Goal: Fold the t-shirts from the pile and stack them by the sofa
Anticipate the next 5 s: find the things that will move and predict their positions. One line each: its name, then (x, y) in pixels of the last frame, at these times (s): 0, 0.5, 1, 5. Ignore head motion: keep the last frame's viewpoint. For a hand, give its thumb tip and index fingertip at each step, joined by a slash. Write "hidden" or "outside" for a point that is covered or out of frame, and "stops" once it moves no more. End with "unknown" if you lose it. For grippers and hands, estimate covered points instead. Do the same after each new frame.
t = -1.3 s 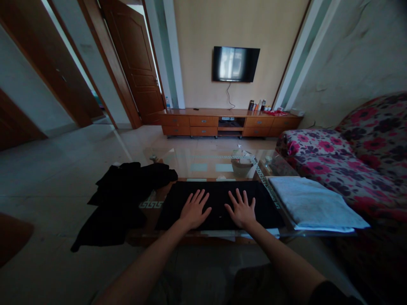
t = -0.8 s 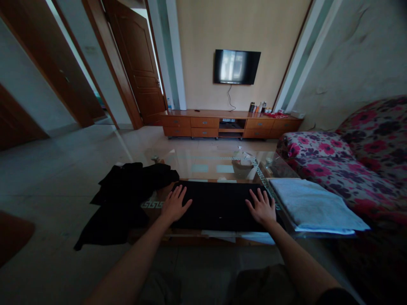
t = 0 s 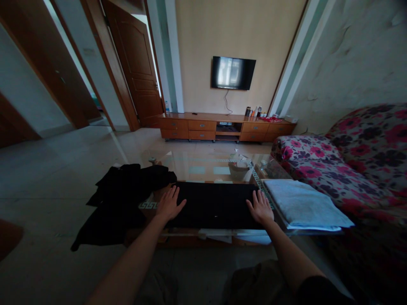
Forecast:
left hand: (184, 200)/(179, 189) (176, 198)/(162, 194) (175, 198)/(172, 198) (225, 234)/(222, 230)
right hand: (248, 201)/(255, 192) (250, 200)/(256, 192) (245, 196)/(248, 188) (240, 204)/(240, 199)

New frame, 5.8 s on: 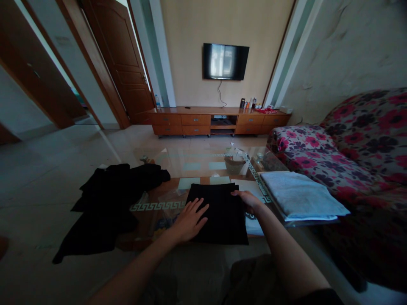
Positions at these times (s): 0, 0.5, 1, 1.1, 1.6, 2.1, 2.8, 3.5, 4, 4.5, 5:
plain black t-shirt: (217, 213) (214, 213) (215, 212) (215, 212) (215, 214) (206, 196) (213, 203) (213, 202) (213, 202) (217, 206) (218, 209)
left hand: (206, 219)/(210, 206) (194, 195)/(185, 186) (191, 195)/(195, 192) (190, 192)/(192, 190) (182, 191)/(189, 190) (179, 170)/(183, 169) (194, 227)/(193, 229) (210, 218)/(213, 203) (205, 219)/(206, 202) (213, 243)/(214, 215) (195, 232)/(188, 235)
right hand: (232, 195)/(231, 197) (231, 202)/(228, 191) (238, 194)/(234, 190) (237, 195)/(235, 190) (239, 193)/(238, 191) (233, 173)/(229, 171) (228, 214)/(232, 214) (214, 205)/(220, 189) (231, 197)/(241, 191) (232, 196)/(235, 202) (238, 191)/(243, 195)

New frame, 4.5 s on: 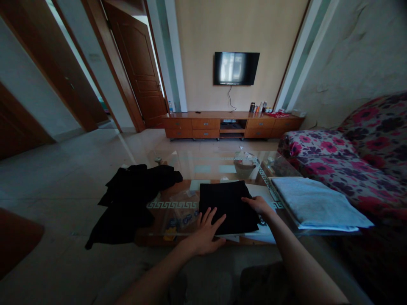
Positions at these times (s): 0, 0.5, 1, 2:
plain black t-shirt: (228, 208) (229, 210) (250, 195) (309, 184)
left hand: (225, 243)/(225, 216) (208, 231)/(200, 234) (202, 234)/(199, 234) (204, 234)/(201, 235)
right hand: (242, 199)/(246, 205) (248, 194)/(254, 199) (257, 169)/(266, 172) (318, 158)/(333, 159)

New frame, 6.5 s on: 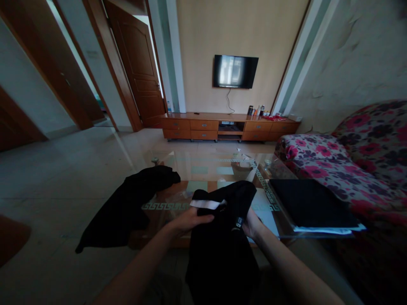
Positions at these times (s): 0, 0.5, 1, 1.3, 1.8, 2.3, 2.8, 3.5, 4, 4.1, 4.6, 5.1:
black t-shirt with red print: (223, 237) (229, 226) (223, 225) (209, 209) (213, 217) (211, 224) (210, 226) (214, 232) (226, 287) (228, 290) (218, 272) (219, 285)
left hand: (213, 217)/(214, 206) (210, 219)/(221, 201) (210, 225)/(224, 213) (197, 195)/(196, 190) (219, 221)/(220, 206) (211, 211)/(216, 206) (207, 219)/(218, 207) (186, 205)/(182, 205) (143, 248)/(151, 234) (137, 234)/(144, 226) (103, 192)/(118, 186) (51, 180)/(85, 166)

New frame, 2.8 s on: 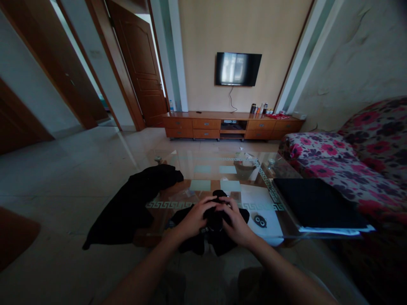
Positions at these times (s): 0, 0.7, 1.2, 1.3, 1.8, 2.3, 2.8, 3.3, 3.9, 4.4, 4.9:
black t-shirt with red print: (214, 225) (218, 223) (227, 253) (229, 254) (221, 242) (221, 244) (210, 247) (216, 255) (227, 258) (223, 199) (223, 209)
left hand: (211, 218)/(222, 206) (190, 203)/(186, 204) (149, 247)/(157, 232) (143, 233)/(149, 224) (108, 190)/(123, 184) (57, 178)/(91, 165) (14, 177)/(52, 175) outside outside/(9, 160) (171, 149)/(171, 149) (191, 165)/(189, 164)
right hand: (223, 219)/(217, 213) (267, 198)/(264, 195) (328, 208)/(311, 201) (338, 207)/(323, 202) (366, 229)/(353, 221) (382, 190)/(353, 178) (379, 209)/(356, 209) unknown

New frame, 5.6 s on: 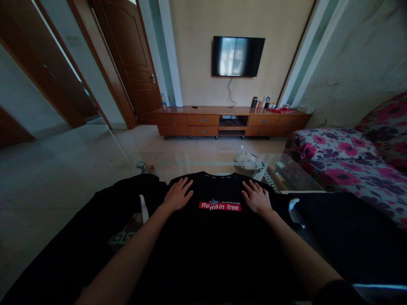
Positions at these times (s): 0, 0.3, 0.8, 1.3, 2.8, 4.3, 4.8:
left hand: (192, 191)/(193, 180) (189, 190)/(190, 185) (174, 218)/(171, 204) (138, 219)/(124, 223) (191, 249)/(190, 222) (176, 235)/(179, 216) (176, 234)/(179, 216)
right hand: (244, 191)/(245, 181) (247, 190)/(249, 188) (247, 215)/(253, 201) (254, 238)/(258, 220) (254, 236)/(258, 218) (287, 224)/(298, 220) (293, 212)/(297, 215)

